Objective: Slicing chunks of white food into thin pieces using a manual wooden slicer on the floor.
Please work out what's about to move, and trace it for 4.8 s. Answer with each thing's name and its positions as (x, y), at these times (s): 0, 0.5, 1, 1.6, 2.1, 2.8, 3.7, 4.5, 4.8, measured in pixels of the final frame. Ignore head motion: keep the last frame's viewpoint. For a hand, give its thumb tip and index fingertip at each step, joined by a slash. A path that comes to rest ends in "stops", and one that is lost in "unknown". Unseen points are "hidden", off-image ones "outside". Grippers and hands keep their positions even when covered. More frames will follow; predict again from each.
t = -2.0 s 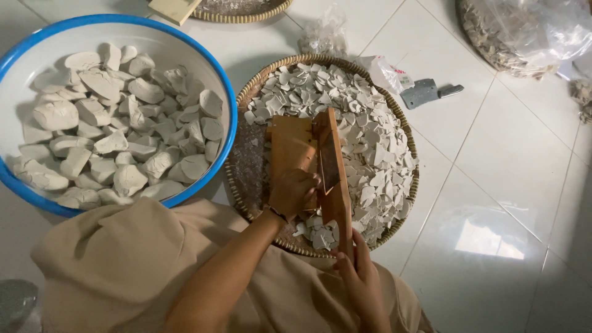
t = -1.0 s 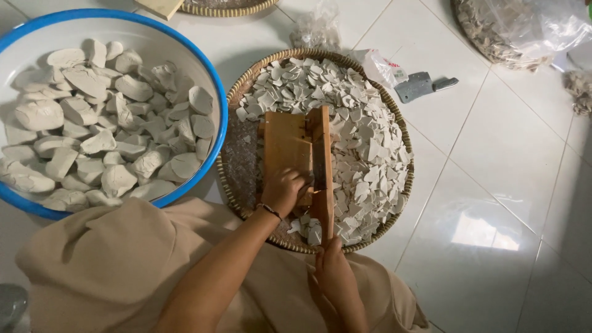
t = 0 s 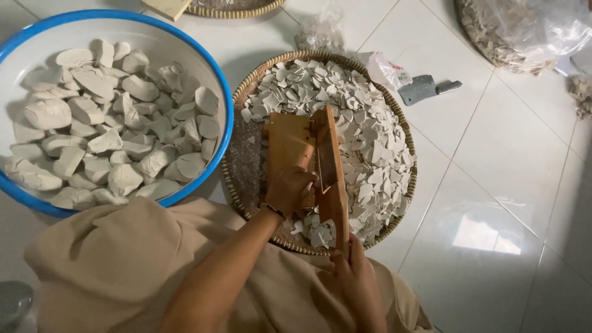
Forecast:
left hand: (314, 181)/(315, 187) (317, 184)/(305, 180) (303, 181)/(304, 181) (310, 182)/(311, 179) (313, 181)/(316, 179) (300, 178)/(302, 182) (313, 181)/(313, 179) (307, 179)/(310, 176) (306, 185)/(310, 181)
right hand: (339, 253)/(339, 240) (329, 250)/(332, 249) (323, 248)/(325, 251) (322, 248)/(327, 252) (336, 249)/(338, 245) (320, 249)/(326, 248) (330, 249)/(334, 249) (327, 247)/(331, 246) (320, 247)/(327, 245)

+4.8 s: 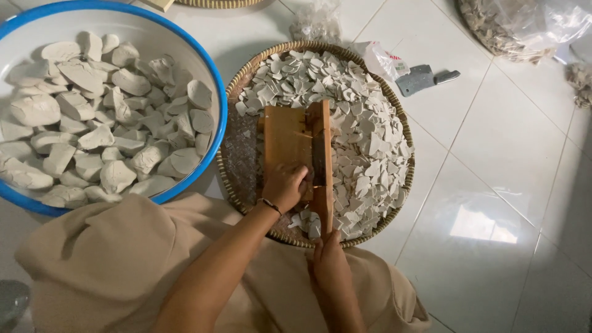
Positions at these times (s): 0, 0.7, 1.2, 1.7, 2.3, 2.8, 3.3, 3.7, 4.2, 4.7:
left hand: (302, 179)/(306, 176) (298, 179)/(307, 174) (301, 179)/(310, 173) (304, 184)/(308, 179) (304, 187)/(310, 175) (301, 183)/(310, 176) (303, 184)/(310, 177) (308, 187)/(311, 180) (299, 191)/(313, 182) (305, 183)/(312, 173)
right hand: (317, 241)/(324, 240) (318, 241)/(322, 243) (318, 243)/(322, 246) (333, 241)/(335, 244) (323, 242)/(327, 243) (319, 241)/(324, 241) (328, 244)/(330, 244) stops

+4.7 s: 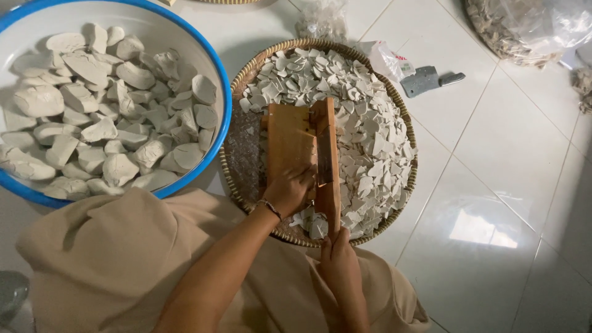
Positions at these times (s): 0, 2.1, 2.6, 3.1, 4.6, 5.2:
wooden slicer lever with blade: (329, 166) (329, 181) (329, 181) (329, 181) (324, 170) (324, 169)
white food chunk: hidden hidden hidden (140, 68) (309, 172) (306, 161)
left hand: (309, 181)/(317, 171) (273, 144)/(281, 138) (138, 102)/(141, 94) (141, 73)/(136, 62) (296, 179)/(309, 167) (299, 153)/(296, 158)

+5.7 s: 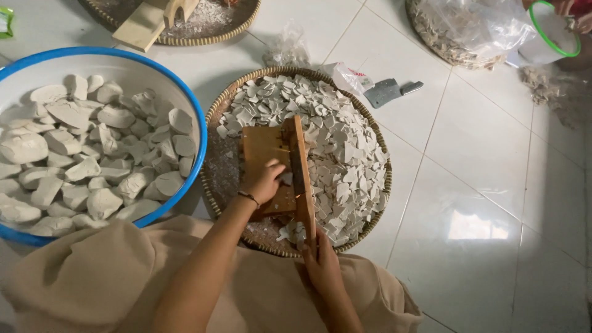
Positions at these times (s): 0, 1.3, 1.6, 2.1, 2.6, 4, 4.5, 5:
left hand: (272, 178)/(284, 168) (285, 185)/(285, 178) (293, 188)/(291, 180) (292, 192)/(293, 179) (293, 191)/(291, 178) (286, 193)/(292, 182) (287, 192)/(291, 182) (289, 177)/(293, 190)
right hand: (305, 246)/(310, 229) (305, 251)/(309, 231) (315, 240)/(318, 226) (318, 240)/(323, 225) (311, 245)/(313, 238) (316, 244)/(317, 235) (314, 243)/(315, 235) (306, 248)/(309, 239)

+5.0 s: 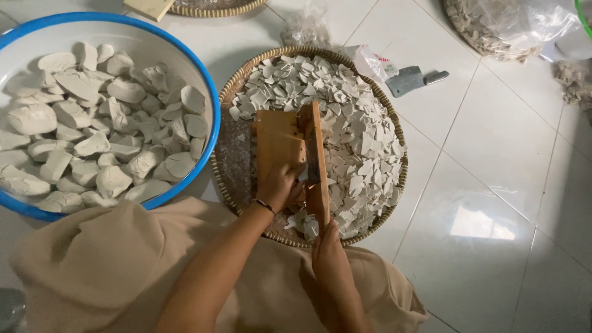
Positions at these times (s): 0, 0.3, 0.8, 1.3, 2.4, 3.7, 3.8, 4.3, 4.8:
left hand: (304, 166)/(307, 180) (300, 183)/(296, 176) (304, 177)/(304, 169) (302, 182)/(308, 168) (296, 181)/(294, 178) (299, 172)/(304, 162) (302, 177)/(305, 162) (301, 177)/(301, 160) (304, 178)/(305, 181)
right hand: (318, 241)/(322, 231) (317, 264)/(325, 242) (316, 243)/(319, 232) (331, 237)/(331, 227) (312, 246)/(321, 230) (314, 243)/(320, 235) (307, 254)/(321, 232) (314, 248)/(317, 231) (329, 235)/(329, 230)

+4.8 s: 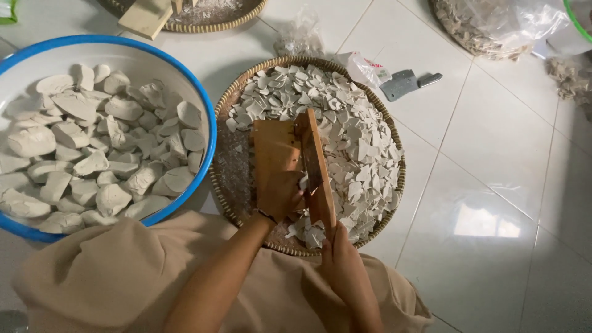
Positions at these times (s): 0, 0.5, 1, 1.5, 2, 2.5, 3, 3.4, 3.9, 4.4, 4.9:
left hand: (301, 188)/(302, 190) (300, 185)/(298, 169) (296, 187)/(299, 171) (301, 188)/(301, 186) (303, 187)/(301, 173) (301, 190)/(299, 177) (296, 184)/(293, 191) (304, 188)/(306, 180) (305, 188)/(306, 182) (302, 185)/(306, 178) (295, 187)/(293, 194)
right hand: (327, 244)/(328, 239) (322, 246)/(324, 243) (313, 248)/(315, 239) (321, 247)/(323, 245) (323, 245)/(324, 242) (314, 253)/(319, 238) (313, 254)/(322, 234) (326, 244)/(328, 238) (325, 244)/(328, 234) (322, 246)/(324, 242) (314, 252)/(318, 238)

